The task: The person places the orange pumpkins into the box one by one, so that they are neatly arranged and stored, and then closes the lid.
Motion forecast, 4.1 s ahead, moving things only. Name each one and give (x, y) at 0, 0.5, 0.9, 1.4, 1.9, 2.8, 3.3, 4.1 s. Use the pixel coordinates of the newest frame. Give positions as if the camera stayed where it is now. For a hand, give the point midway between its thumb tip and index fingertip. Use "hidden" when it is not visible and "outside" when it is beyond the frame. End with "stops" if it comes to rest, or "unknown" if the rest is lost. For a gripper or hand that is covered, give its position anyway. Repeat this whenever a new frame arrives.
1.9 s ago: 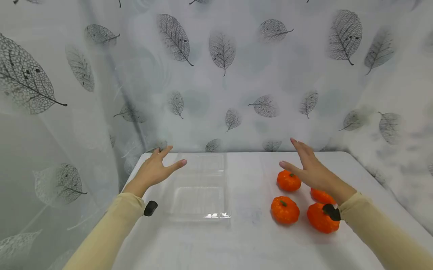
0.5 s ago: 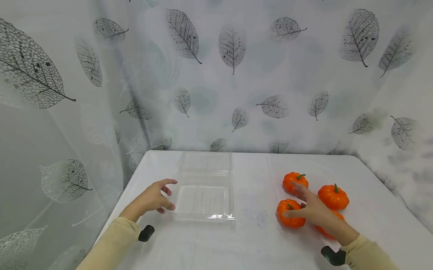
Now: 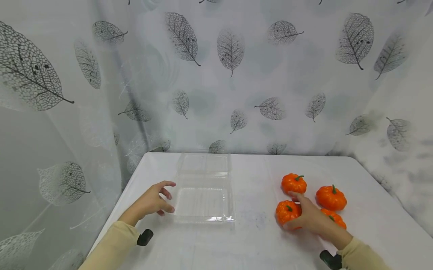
small orange pumpkin: (288, 214) (285, 214) (273, 206) (245, 200) (226, 177) (207, 176) (205, 188) (206, 192)
right hand: (288, 208) (287, 213) (275, 206) (248, 199) (231, 177) (211, 176) (210, 187) (212, 192)

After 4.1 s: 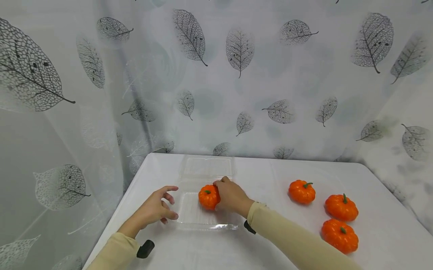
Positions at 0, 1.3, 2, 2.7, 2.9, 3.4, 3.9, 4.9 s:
small orange pumpkin: (210, 197) (211, 198) (197, 197) stops
right hand: (216, 197) (218, 200) (204, 197) (216, 189) (227, 189) (280, 196) (333, 198) (353, 232)

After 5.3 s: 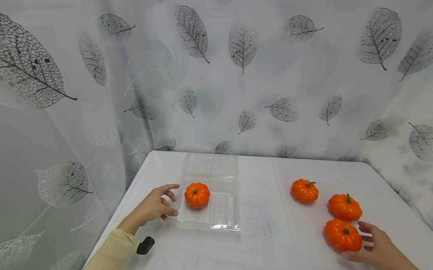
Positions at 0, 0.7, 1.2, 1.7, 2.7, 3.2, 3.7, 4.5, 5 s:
small orange pumpkin: (343, 235) (341, 235) (317, 224) (278, 217) (242, 186) (231, 185) (222, 191) (220, 197) (221, 198)
right hand: (354, 240) (347, 241) (320, 224) (283, 216) (250, 187) (238, 185) (229, 191) (226, 198) (227, 199)

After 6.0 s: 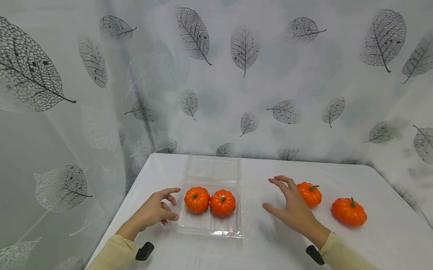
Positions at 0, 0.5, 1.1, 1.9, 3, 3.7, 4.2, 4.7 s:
small orange pumpkin: (349, 211) (349, 211) (349, 211) (349, 212) (338, 207) (278, 212) (227, 218) (208, 207)
right hand: (268, 192) (317, 191) (356, 199) (354, 212) (343, 207) (284, 211) (234, 213) (216, 203)

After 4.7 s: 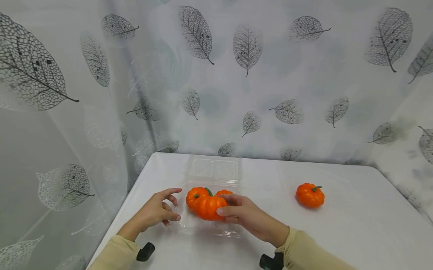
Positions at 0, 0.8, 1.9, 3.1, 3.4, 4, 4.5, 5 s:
small orange pumpkin: (210, 207) (201, 215) (197, 217) stops
right hand: (219, 204) (209, 212) (207, 215) (207, 217) (220, 216) (282, 195) (315, 183) (318, 191)

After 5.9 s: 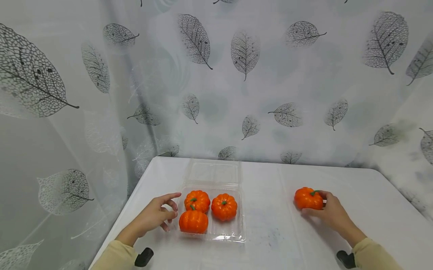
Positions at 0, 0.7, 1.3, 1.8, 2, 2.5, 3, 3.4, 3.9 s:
small orange pumpkin: (309, 200) (279, 204) (256, 215) (244, 211) (238, 215) (229, 223) stops
right hand: (313, 200) (284, 204) (266, 211) (254, 209) (247, 211) (236, 219) (233, 221) (233, 221) (229, 223)

